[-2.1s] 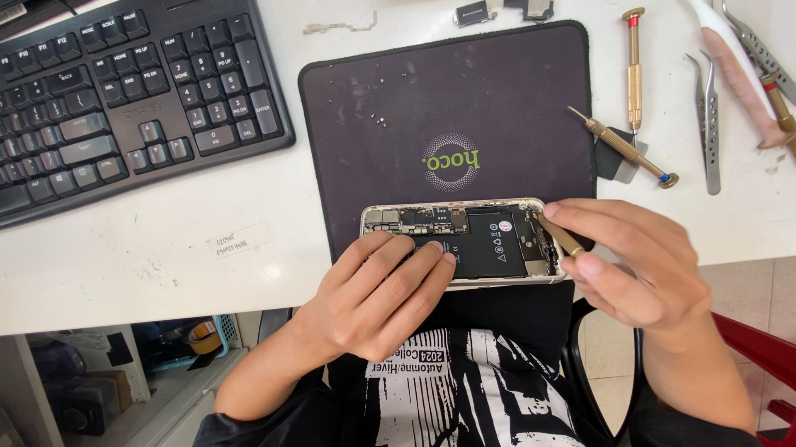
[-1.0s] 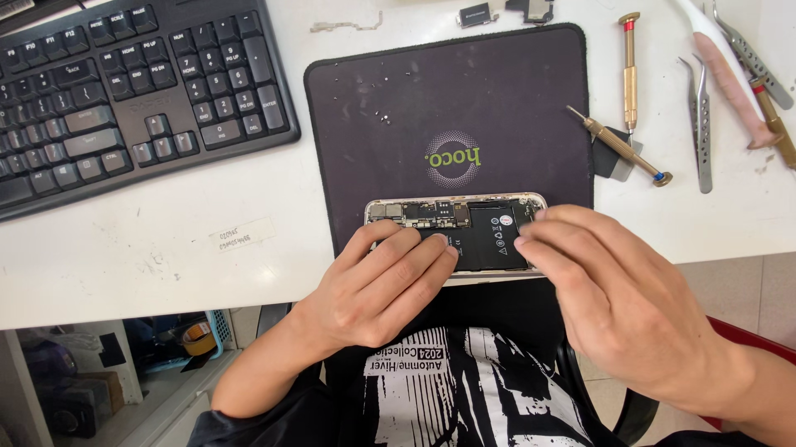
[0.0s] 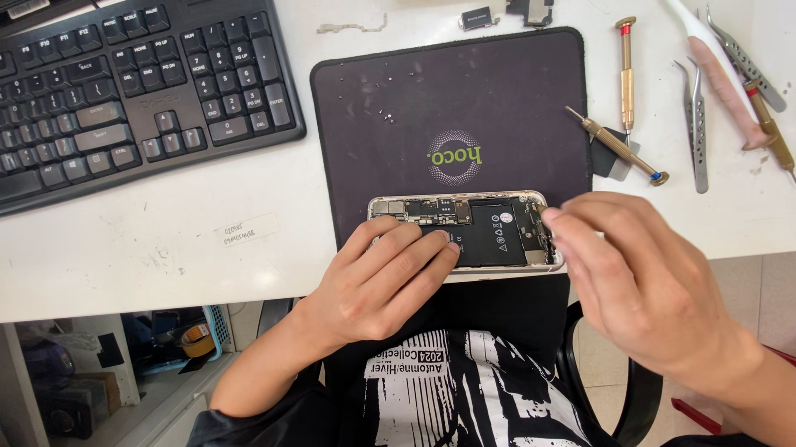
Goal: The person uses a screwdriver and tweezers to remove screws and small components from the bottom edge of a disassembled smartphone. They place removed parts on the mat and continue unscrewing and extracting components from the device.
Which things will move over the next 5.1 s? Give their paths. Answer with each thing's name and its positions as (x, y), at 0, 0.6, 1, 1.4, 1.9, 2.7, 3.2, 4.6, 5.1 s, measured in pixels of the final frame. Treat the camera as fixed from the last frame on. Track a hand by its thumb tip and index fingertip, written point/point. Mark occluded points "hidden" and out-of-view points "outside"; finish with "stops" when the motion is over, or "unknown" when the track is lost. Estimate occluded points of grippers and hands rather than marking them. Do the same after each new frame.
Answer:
opened smartphone: (463, 232) (456, 232) (469, 218) (475, 219) (469, 221) (469, 221) (471, 195) (466, 202) (472, 191)
gold screwdriver with black band: (555, 223) (648, 229) (631, 198) (598, 211) (635, 185) (643, 190) (654, 194) (650, 191) (615, 216)
left hand: (442, 261)/(449, 244) (433, 271)/(447, 251) (456, 267)/(460, 233) (514, 251)/(508, 229) (186, 375)/(176, 384) (385, 310)/(369, 279) (498, 242)/(521, 139) (457, 250)/(532, 172) (472, 244)/(530, 163)
right hand: (553, 249)/(554, 205) (624, 220)/(688, 179) (630, 199)/(680, 142) (592, 211)/(642, 152) (623, 193)/(675, 151) (638, 188)/(698, 124) (646, 189)/(714, 128) (636, 184)/(710, 128) (603, 213)/(634, 153)

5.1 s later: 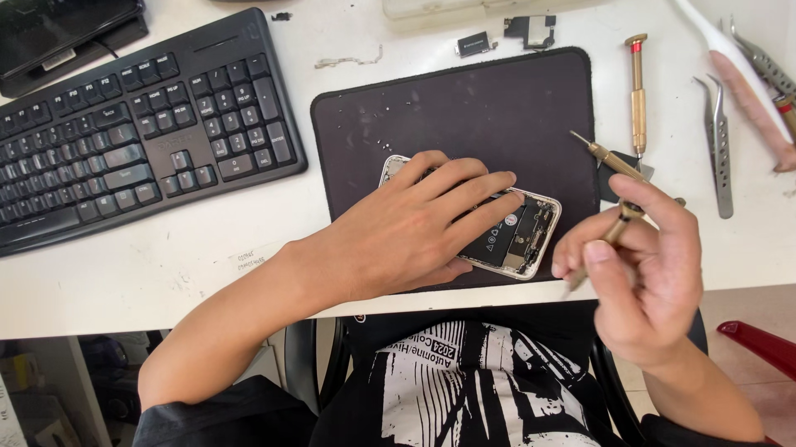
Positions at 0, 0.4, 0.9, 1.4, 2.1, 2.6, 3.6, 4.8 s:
opened smartphone: (465, 219) (465, 218) (463, 217) (463, 218) (464, 217) (464, 217) (471, 220) (486, 184)
gold screwdriver with black band: (602, 248) (524, 282) (514, 287) (517, 289) (530, 283) (527, 285) (667, 227) (685, 130)
left hand: (465, 272)/(514, 196) (467, 272)/(509, 196) (465, 273)/(503, 200) (465, 270)/(504, 199) (464, 270)/(507, 193) (463, 271)/(503, 197) (464, 266)/(521, 185) (444, 275)/(468, 232)
right hand: (590, 244)/(619, 185) (509, 285)/(517, 257) (506, 286)/(511, 260) (508, 286)/(510, 261) (513, 285)/(510, 259) (511, 284)/(510, 262) (634, 220)/(635, 194) (669, 124)/(680, 105)

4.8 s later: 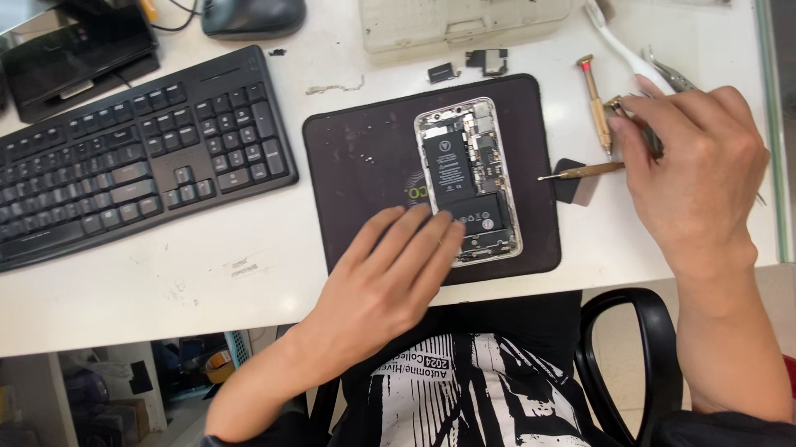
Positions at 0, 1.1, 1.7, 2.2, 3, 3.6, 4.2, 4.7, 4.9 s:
curved metal tweezers: hidden (684, 132) (656, 210) (508, 255) (515, 247) (516, 247) (514, 252) stops
left hand: (433, 264)/(453, 221) (457, 269)/(443, 223) stops
right hand: (627, 126)/(634, 109) (674, 132)/(687, 125) (647, 205)/(652, 207) (519, 258)/(513, 243) (509, 255)/(498, 236) (510, 255)/(498, 236) (514, 261)/(496, 237) (516, 262)/(498, 239) (511, 259)/(491, 236)

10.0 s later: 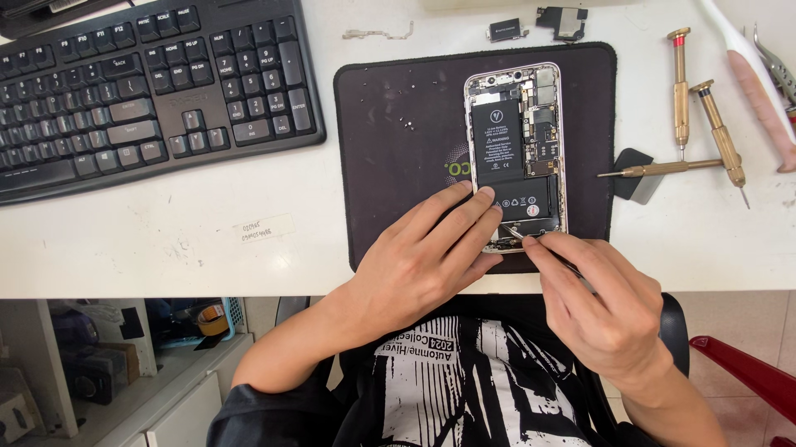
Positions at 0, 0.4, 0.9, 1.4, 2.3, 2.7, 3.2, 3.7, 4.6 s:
right hand: (550, 255)/(536, 237) (549, 256)/(532, 239) (550, 254)/(543, 240) (548, 253)/(537, 235) (547, 252)/(534, 238) (560, 253)/(551, 243) (550, 244)/(539, 233) (546, 247)/(538, 237) (542, 250)/(533, 242)

